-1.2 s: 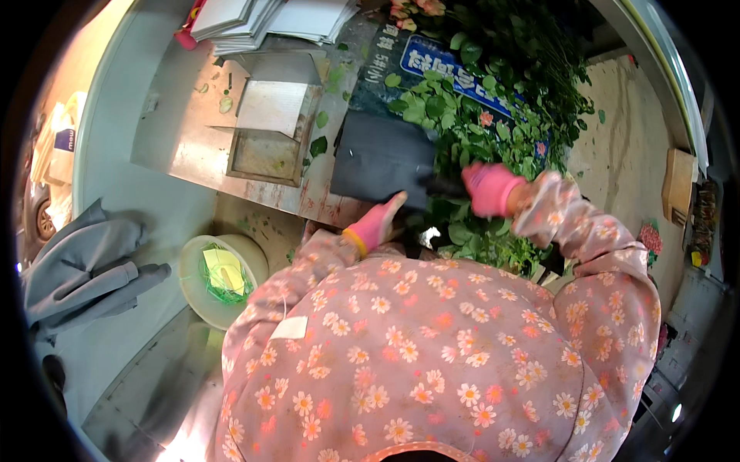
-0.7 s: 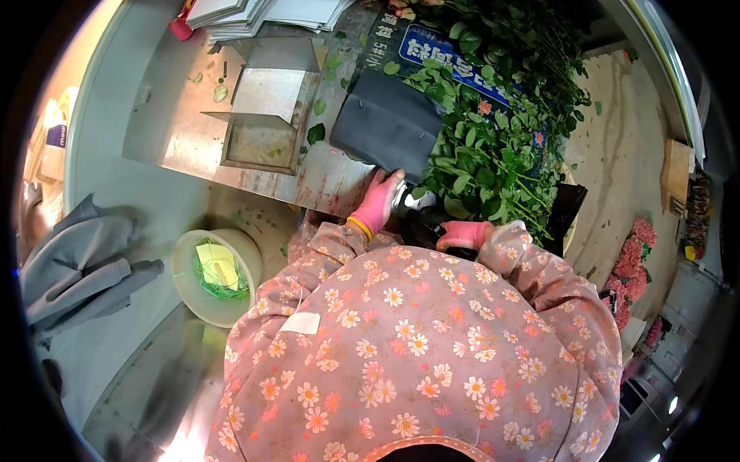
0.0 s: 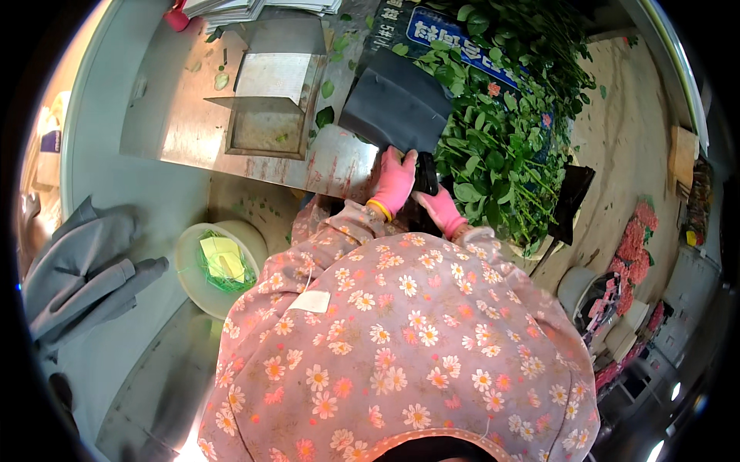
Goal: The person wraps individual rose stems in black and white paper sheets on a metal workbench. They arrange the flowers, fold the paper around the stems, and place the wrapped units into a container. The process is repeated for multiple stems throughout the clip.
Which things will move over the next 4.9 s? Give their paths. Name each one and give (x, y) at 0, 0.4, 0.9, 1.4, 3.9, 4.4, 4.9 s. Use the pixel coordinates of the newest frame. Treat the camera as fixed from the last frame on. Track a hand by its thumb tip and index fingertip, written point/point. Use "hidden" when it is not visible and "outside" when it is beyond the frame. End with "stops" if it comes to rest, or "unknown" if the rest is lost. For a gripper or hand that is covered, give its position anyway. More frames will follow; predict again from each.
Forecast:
black stapler: (425, 173) (286, 193) (186, 124) stops
rose bunch wrapped in black paper: (445, 125) (444, 135) (444, 135) (428, 124) (464, 121) (444, 138) (485, 133)
long-handled black stem cutter blade: (570, 208) (570, 208) (570, 208) (559, 229) hidden (560, 236) (593, 241)
left hand: (412, 154)/(402, 151) (249, 165)/(252, 156) (261, 183)/(261, 159) (499, 219)/(529, 192) (553, 181)/(555, 172) (542, 193)/(541, 179) (574, 197)/(581, 180)
right hand: (416, 195)/(420, 189) (305, 219)/(311, 192) (249, 185)/(243, 166) (498, 295)/(505, 293) unknown

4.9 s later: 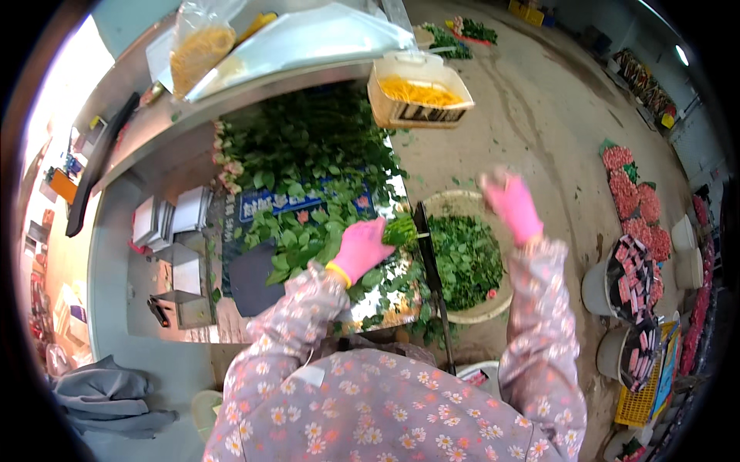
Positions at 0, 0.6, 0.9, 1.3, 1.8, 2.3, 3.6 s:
rose bunch wrapped in black paper: (310, 254) (274, 256) (272, 260) (264, 275) (266, 256) (296, 276) (314, 272)
yellow rubber band: hidden hidden (423, 70) (306, 179) (330, 287) (360, 244) (394, 262)
left hand: (390, 247)/(382, 229) (337, 266)/(323, 243) (325, 264)/(310, 239) (289, 275)/(272, 236) (335, 258)/(322, 226) (384, 273)/(372, 253) (376, 278)/(373, 250)
right hand: (482, 180)/(486, 187) (409, 85)/(417, 82) (418, 65)/(422, 67) (318, 195)/(297, 162) (338, 338)/(330, 328) (324, 199)/(330, 217) (414, 244)/(407, 241)

